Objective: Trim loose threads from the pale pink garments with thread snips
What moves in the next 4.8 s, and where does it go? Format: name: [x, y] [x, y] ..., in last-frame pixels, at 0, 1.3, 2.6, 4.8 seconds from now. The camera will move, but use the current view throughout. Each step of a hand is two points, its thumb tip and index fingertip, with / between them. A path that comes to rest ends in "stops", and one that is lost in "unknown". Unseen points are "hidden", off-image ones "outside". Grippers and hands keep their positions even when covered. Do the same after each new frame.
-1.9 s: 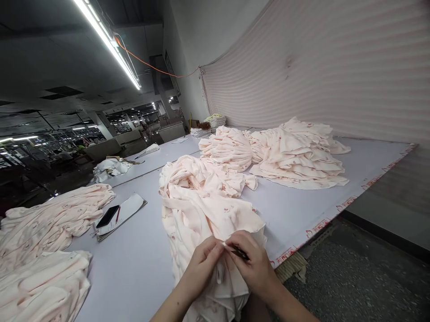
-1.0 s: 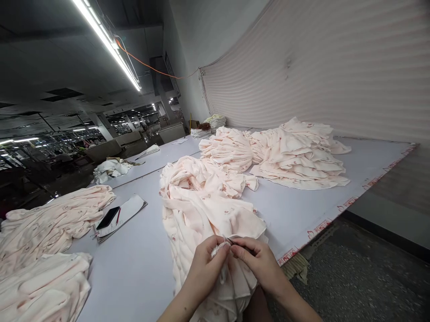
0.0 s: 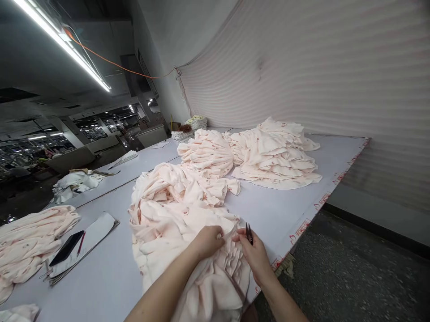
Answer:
black thread snips: [249, 234] [226, 271] [201, 271] outside
pale pink garment: [198, 250] [188, 282] [173, 301] outside
left hand: [224, 239]/[223, 240] [188, 269]/[197, 263] [184, 270]/[191, 270] unknown
right hand: [240, 232]/[237, 231] [212, 267]/[206, 264] [189, 277]/[186, 267] outside

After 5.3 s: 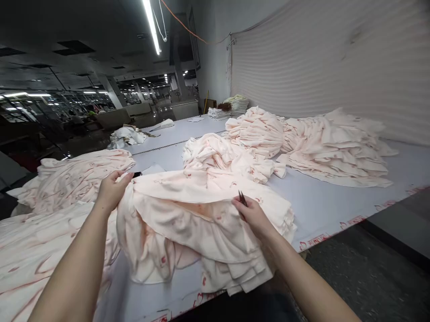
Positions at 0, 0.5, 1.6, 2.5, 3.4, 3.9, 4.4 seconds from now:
black thread snips: [243, 202] [307, 220] [286, 208] [285, 227] [279, 211] [280, 213] [295, 214]
pale pink garment: [180, 224] [168, 218] hidden hidden hidden hidden hidden
pale pink garment: hidden [234, 210] [248, 199] [248, 202] [248, 204] stops
right hand: [229, 203]/[229, 209] [295, 214]/[292, 212] [280, 207]/[279, 204] [281, 226]/[273, 222] [272, 206]/[267, 209] [271, 209]/[264, 209] [288, 209]/[287, 214]

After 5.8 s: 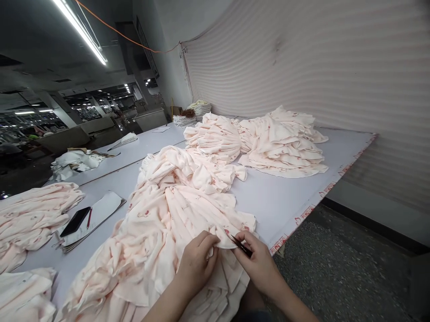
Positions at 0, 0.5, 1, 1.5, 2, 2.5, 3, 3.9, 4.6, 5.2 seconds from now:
black thread snips: [241, 246] [234, 257] [232, 252] [228, 247] [231, 250] [227, 244] [242, 242] [234, 243] [237, 239] [254, 234]
pale pink garment: [205, 228] [201, 236] [199, 237] [196, 243] [195, 244] [197, 244] [193, 252] hidden hidden hidden
pale pink garment: hidden hidden hidden hidden hidden hidden hidden [202, 235] [202, 236] [185, 255]
left hand: [214, 249]/[220, 248] [211, 251]/[218, 251] [210, 250]/[218, 247] [211, 245]/[214, 243] [208, 239]/[210, 241] [213, 242]/[216, 245] [206, 228]/[206, 225] [218, 236]/[225, 233] [224, 240]/[230, 238] [180, 214]/[178, 215]
right hand: [233, 247]/[233, 247] [225, 259]/[220, 254] [224, 251]/[223, 246] [216, 243]/[215, 246] [221, 248]/[218, 243] [218, 242]/[216, 247] [234, 233]/[233, 244] [228, 241]/[223, 235] [226, 235]/[224, 231] [248, 236]/[244, 233]

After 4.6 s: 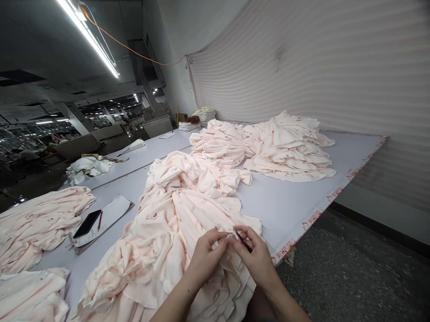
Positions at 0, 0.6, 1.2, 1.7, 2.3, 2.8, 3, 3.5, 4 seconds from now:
black thread snips: [243, 241] [260, 237] [249, 250] [241, 258] [235, 258] [239, 258] [240, 258] [228, 246] [228, 246]
pale pink garment: [208, 237] [193, 255] hidden hidden hidden hidden hidden hidden hidden
pale pink garment: hidden hidden [210, 222] [203, 233] [201, 235] [200, 234] [199, 237] [201, 242] [199, 243]
left hand: [230, 241]/[236, 240] [187, 215]/[186, 216] [219, 239]/[218, 239] [211, 254]/[204, 261] [212, 254]/[205, 262] [210, 254]/[202, 259] [212, 251]/[207, 255] [213, 242]/[218, 243] [213, 242]/[217, 244]
right hand: [232, 237]/[230, 233] [254, 239]/[250, 236] [238, 246]/[238, 245] [234, 260]/[227, 251] [227, 258]/[223, 258] [230, 259]/[225, 255] [228, 256]/[226, 248] [219, 245]/[217, 243] [220, 246]/[217, 244]

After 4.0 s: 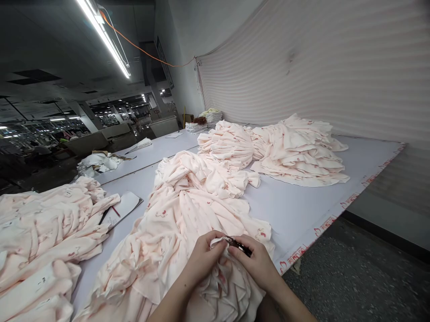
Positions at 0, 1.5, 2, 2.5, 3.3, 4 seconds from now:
black thread snips: [240, 247] [266, 254] [259, 256] [259, 257] [256, 259] [257, 255]
left hand: [225, 242]/[228, 244] [231, 244]/[231, 246] [230, 256]/[238, 255] [230, 255]/[237, 256] [230, 254]/[241, 247] [231, 254]/[238, 251]
right hand: [232, 246]/[228, 244] [259, 256]/[261, 241] [252, 254]/[247, 251] [252, 258]/[245, 251] [251, 261]/[245, 254] [253, 258]/[245, 252]

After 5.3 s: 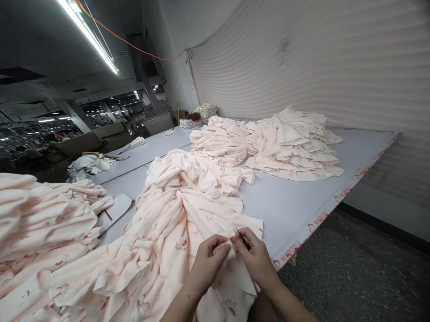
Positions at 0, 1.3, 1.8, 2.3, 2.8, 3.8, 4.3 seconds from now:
black thread snips: [245, 241] [263, 223] [276, 228] [258, 235] [253, 243] [246, 247] [243, 204]
pale pink garment: [218, 246] [203, 254] hidden hidden hidden hidden hidden
pale pink garment: hidden hidden [223, 225] [221, 235] [216, 241] [216, 252] hidden
left hand: [229, 245]/[231, 248] [207, 202]/[207, 203] [248, 224]/[252, 225] [246, 239]/[248, 235] [232, 232]/[236, 232] [213, 240]/[216, 233] unknown
right hand: [235, 238]/[235, 242] [260, 225]/[260, 227] [269, 227]/[271, 220] [254, 234]/[249, 232] [246, 241]/[241, 235] [239, 241]/[237, 244] [236, 203]/[236, 206]

